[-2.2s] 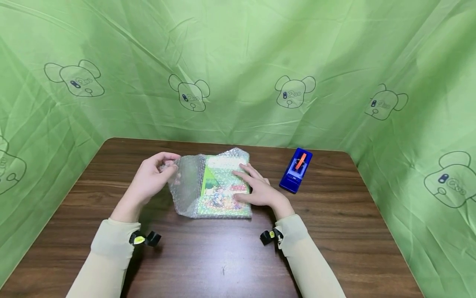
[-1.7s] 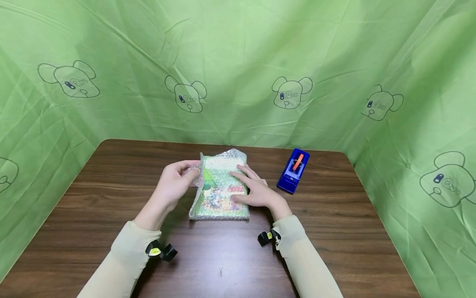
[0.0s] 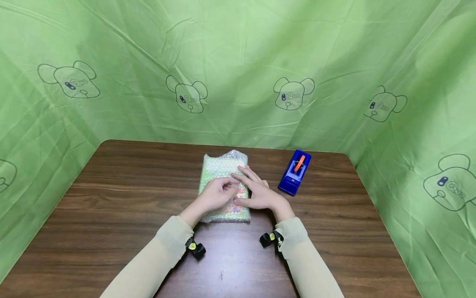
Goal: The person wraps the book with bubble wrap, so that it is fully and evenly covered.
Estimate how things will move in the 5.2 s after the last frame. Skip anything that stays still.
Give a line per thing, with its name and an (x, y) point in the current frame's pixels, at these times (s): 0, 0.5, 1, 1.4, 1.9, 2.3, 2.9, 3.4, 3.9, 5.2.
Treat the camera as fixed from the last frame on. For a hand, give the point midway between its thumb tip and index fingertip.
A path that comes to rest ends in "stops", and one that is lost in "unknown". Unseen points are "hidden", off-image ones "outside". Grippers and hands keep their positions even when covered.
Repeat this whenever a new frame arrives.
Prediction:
left hand: (237, 187) (233, 191) (227, 190) (217, 193) (218, 198) unknown
right hand: (232, 188) (234, 191) (235, 188) (234, 187) (236, 186) (236, 187) (235, 186) (235, 186) (244, 183) (302, 173)

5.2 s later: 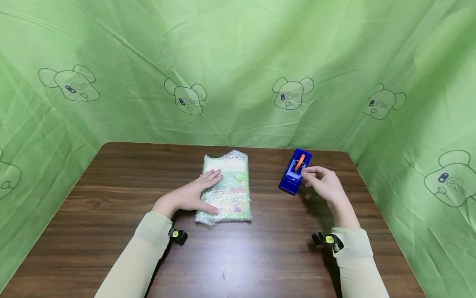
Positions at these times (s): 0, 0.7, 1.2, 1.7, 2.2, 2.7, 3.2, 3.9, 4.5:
strip of clear tape: hidden hidden hidden hidden (297, 169) (294, 174) (291, 181) stops
right hand: (302, 173) (295, 179) (295, 178) (295, 178) (296, 174) (295, 180) (292, 188) stops

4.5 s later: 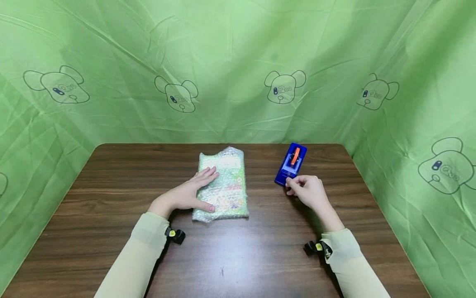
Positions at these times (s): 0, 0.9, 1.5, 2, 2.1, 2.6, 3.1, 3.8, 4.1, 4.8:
strip of clear tape: (287, 178) (288, 180) (289, 182) (285, 185) (283, 187) (281, 190) (279, 189) (271, 187) (256, 184) (233, 171)
right hand: (287, 184) (289, 186) (291, 187) (287, 193) (286, 194) (283, 195) (280, 192) (273, 191) (260, 187) (233, 174)

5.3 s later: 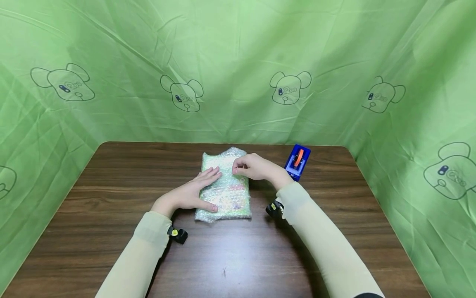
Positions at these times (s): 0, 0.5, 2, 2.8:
strip of clear tape: (232, 171) (232, 171) (239, 174) (243, 175)
right hand: (232, 174) (232, 174) (242, 173) (245, 177)

